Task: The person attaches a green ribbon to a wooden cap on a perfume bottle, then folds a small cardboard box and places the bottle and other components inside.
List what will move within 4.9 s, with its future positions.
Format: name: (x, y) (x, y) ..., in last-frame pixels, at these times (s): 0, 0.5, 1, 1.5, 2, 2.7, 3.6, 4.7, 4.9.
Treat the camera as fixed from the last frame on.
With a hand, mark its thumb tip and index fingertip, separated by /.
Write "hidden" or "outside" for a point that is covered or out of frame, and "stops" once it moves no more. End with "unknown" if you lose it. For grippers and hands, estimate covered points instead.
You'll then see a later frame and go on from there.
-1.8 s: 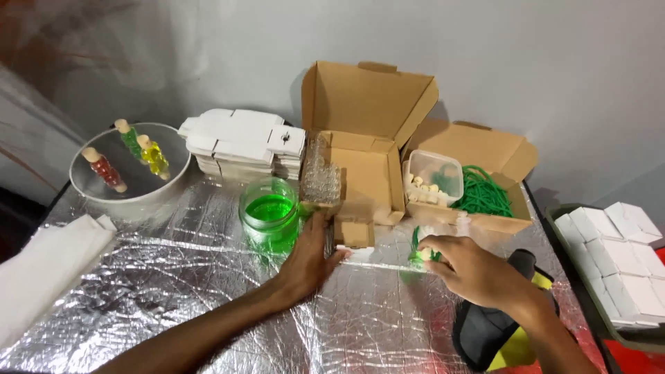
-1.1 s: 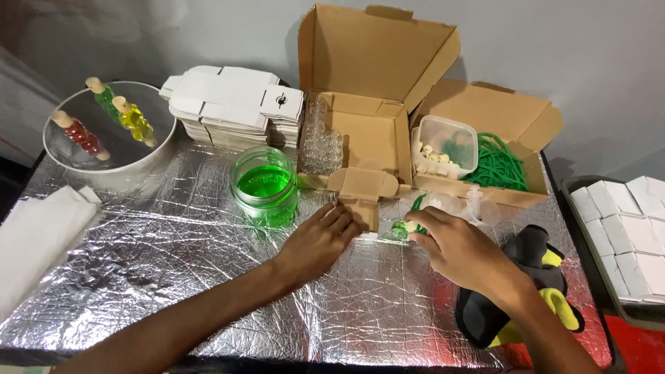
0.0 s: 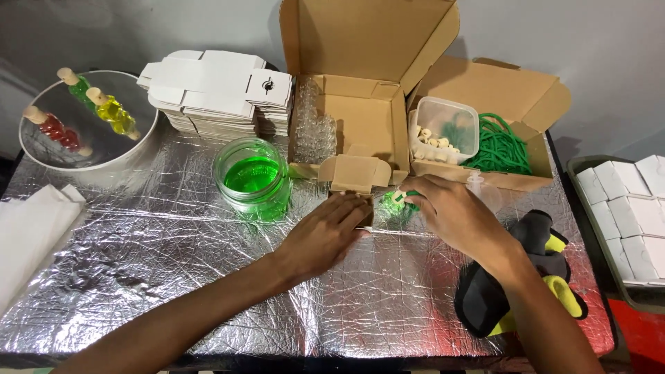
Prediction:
small green perfume bottle with wooden cap and green cord: (394, 202) (381, 206) (341, 197) (346, 211) (346, 219) (328, 200) (335, 218) (319, 201) (325, 204)
small white and brown cardboard box: (353, 204) (335, 224) stops
left hand: (362, 234)/(366, 215) (382, 235)/(374, 185) (345, 214)/(346, 175) (339, 221)/(351, 201) (340, 221)/(361, 214) (326, 206)/(344, 192) (337, 219)/(342, 214) (329, 204)/(340, 190) (333, 209)/(342, 192)
right hand: (414, 197)/(400, 189) (408, 190)/(394, 186) (364, 198)/(353, 181) (366, 208)/(362, 207) (371, 206)/(362, 199) (410, 191)/(402, 196) (349, 227)/(355, 224) (358, 208)/(352, 199) (351, 212)/(347, 198)

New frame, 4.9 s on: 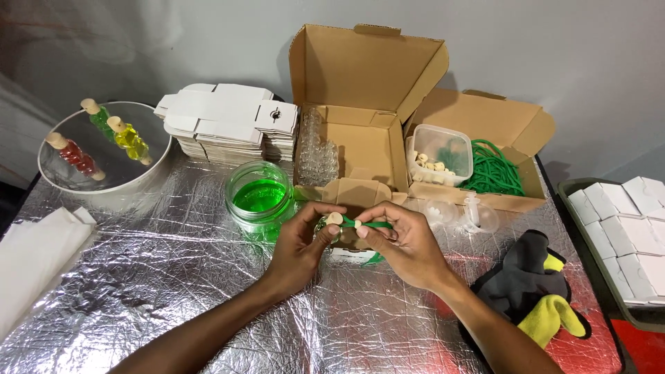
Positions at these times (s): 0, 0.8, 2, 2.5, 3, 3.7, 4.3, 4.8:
small green perfume bottle with wooden cap and green cord: (329, 223) (334, 228) (339, 225) (339, 220) (337, 221) (330, 239) (334, 229) (334, 226)
left hand: (337, 228)/(346, 212) (348, 239)/(346, 214) (347, 236)/(347, 213) (323, 231)/(345, 218) (320, 233)/(339, 218) (338, 247)/(339, 218) (337, 228)/(349, 219) (344, 235)/(344, 207)

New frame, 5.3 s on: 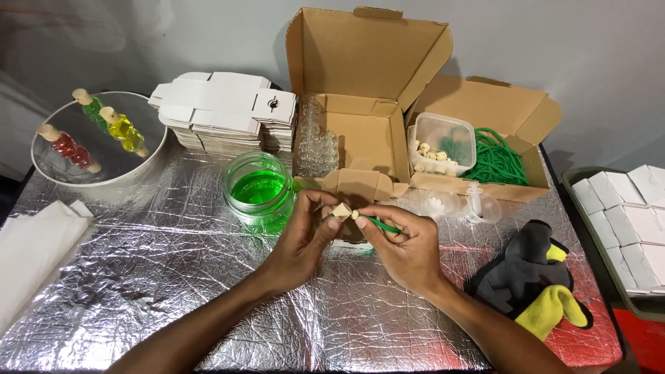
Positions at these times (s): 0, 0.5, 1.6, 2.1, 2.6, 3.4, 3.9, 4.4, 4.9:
small green perfume bottle with wooden cap and green cord: (336, 215) (337, 200) (336, 207) (346, 217) (348, 218) (350, 215) (348, 221) (341, 222) (339, 220)
left hand: (333, 219)/(336, 203) (333, 216)/(330, 197) (325, 208)/(336, 185) (333, 218)/(347, 199) (333, 223)/(350, 206) (335, 224)/(350, 194) (329, 217)/(350, 192) (332, 219)/(338, 217) (323, 221)/(332, 218)
right hand: (358, 223)/(356, 214) (363, 209)/(361, 201) (386, 220)/(384, 224) (379, 223)/(371, 215) (376, 222)/(368, 208) (381, 211)/(373, 200) (393, 202)/(382, 196) (390, 217)/(381, 208) (382, 220)/(371, 209)

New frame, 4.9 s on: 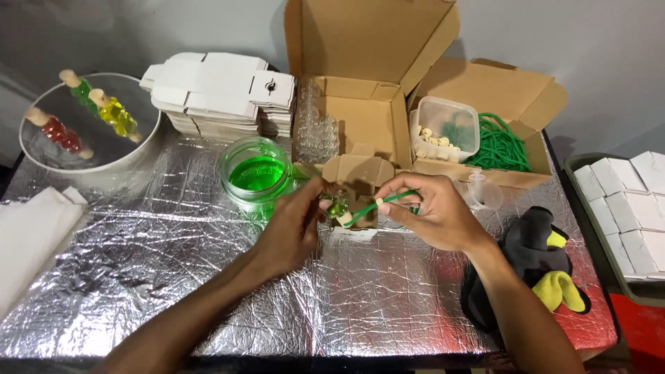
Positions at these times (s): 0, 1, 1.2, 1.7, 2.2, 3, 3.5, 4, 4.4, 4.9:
small green perfume bottle with wooden cap and green cord: (339, 209) (349, 210) (351, 205) (348, 207) (347, 212) (349, 209) (349, 210) (350, 218) (348, 214) (353, 217)
left hand: (323, 210)/(331, 207) (335, 207)/(344, 188) (336, 203)/(341, 185) (332, 201)/(340, 188) (336, 205)/(344, 197) (337, 204)/(343, 187) (348, 251)/(348, 194) (350, 249)/(326, 190) (340, 237)/(339, 185) (343, 239)/(346, 208)
right hand: (383, 209)/(372, 198) (368, 229)/(358, 196) (363, 227)/(369, 186) (372, 214)/(364, 205) (369, 207)/(365, 213) (346, 248)/(351, 187) (363, 223)/(354, 200) (373, 202)/(375, 186) (373, 209)/(367, 199) (375, 200)/(369, 194)

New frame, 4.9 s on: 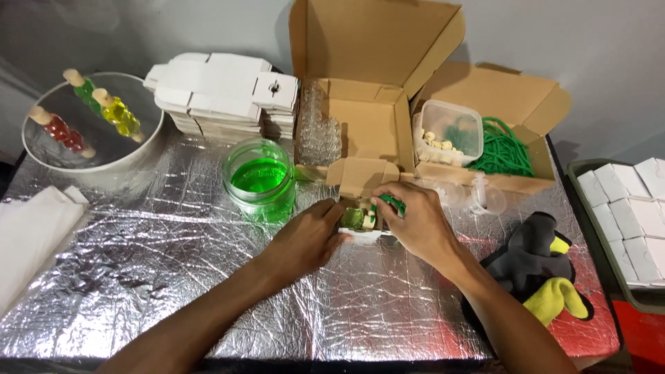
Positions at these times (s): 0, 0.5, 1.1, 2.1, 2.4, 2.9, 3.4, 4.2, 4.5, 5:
small green perfume bottle with wooden cap and green cord: (356, 218) (359, 217) (363, 215) (357, 216) (358, 216) (358, 217) (361, 216) (365, 216) (366, 211) (369, 204)
left hand: (346, 241)/(349, 209) (343, 238)/(349, 218) (346, 237)/(347, 218) (342, 236)/(343, 217) (348, 235)/(354, 196) (325, 240)/(357, 189) (336, 235)/(352, 220) (349, 240)/(351, 224) (355, 225)/(360, 220) (337, 221)/(338, 180)
right hand: (378, 201)/(373, 195) (386, 196)/(381, 191) (381, 203)/(372, 191) (369, 214)/(347, 204) (365, 215)/(354, 193) (384, 225)/(366, 210) (375, 218)/(357, 214) (373, 230)/(349, 205) (375, 227)/(350, 201) (387, 219)/(383, 209)

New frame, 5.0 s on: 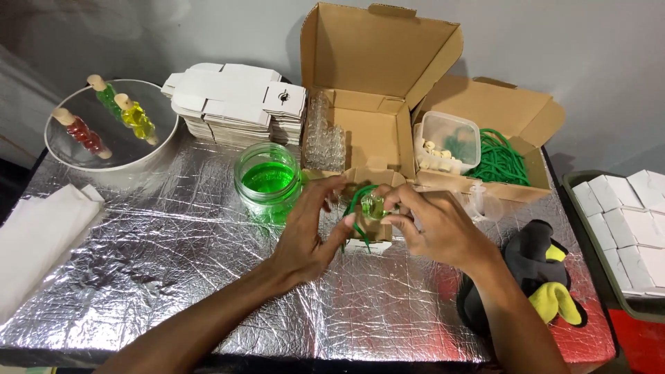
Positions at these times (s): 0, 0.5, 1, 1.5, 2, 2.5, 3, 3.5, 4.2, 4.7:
small green perfume bottle with wooden cap and green cord: (373, 206) (364, 223) (362, 215) (363, 218) (367, 220) (364, 219) (369, 216) (365, 220) (385, 204) (383, 210)
left hand: (343, 222)/(344, 183) (358, 217)/(368, 221) (360, 221)/(359, 220) (346, 212)/(349, 203) (345, 203)/(355, 195) (356, 207)/(365, 207) (354, 220)/(370, 208) (357, 234)/(354, 234) (352, 210)/(363, 235) (359, 234)/(349, 263)
right hand: (390, 221)/(387, 211) (392, 227)/(381, 234) (362, 245)/(358, 190) (370, 237)/(358, 193) (363, 232)/(359, 199) (364, 232)/(356, 198) (366, 227)/(362, 198) (366, 234)/(362, 210) (377, 217)/(387, 185) (372, 230)/(369, 211)

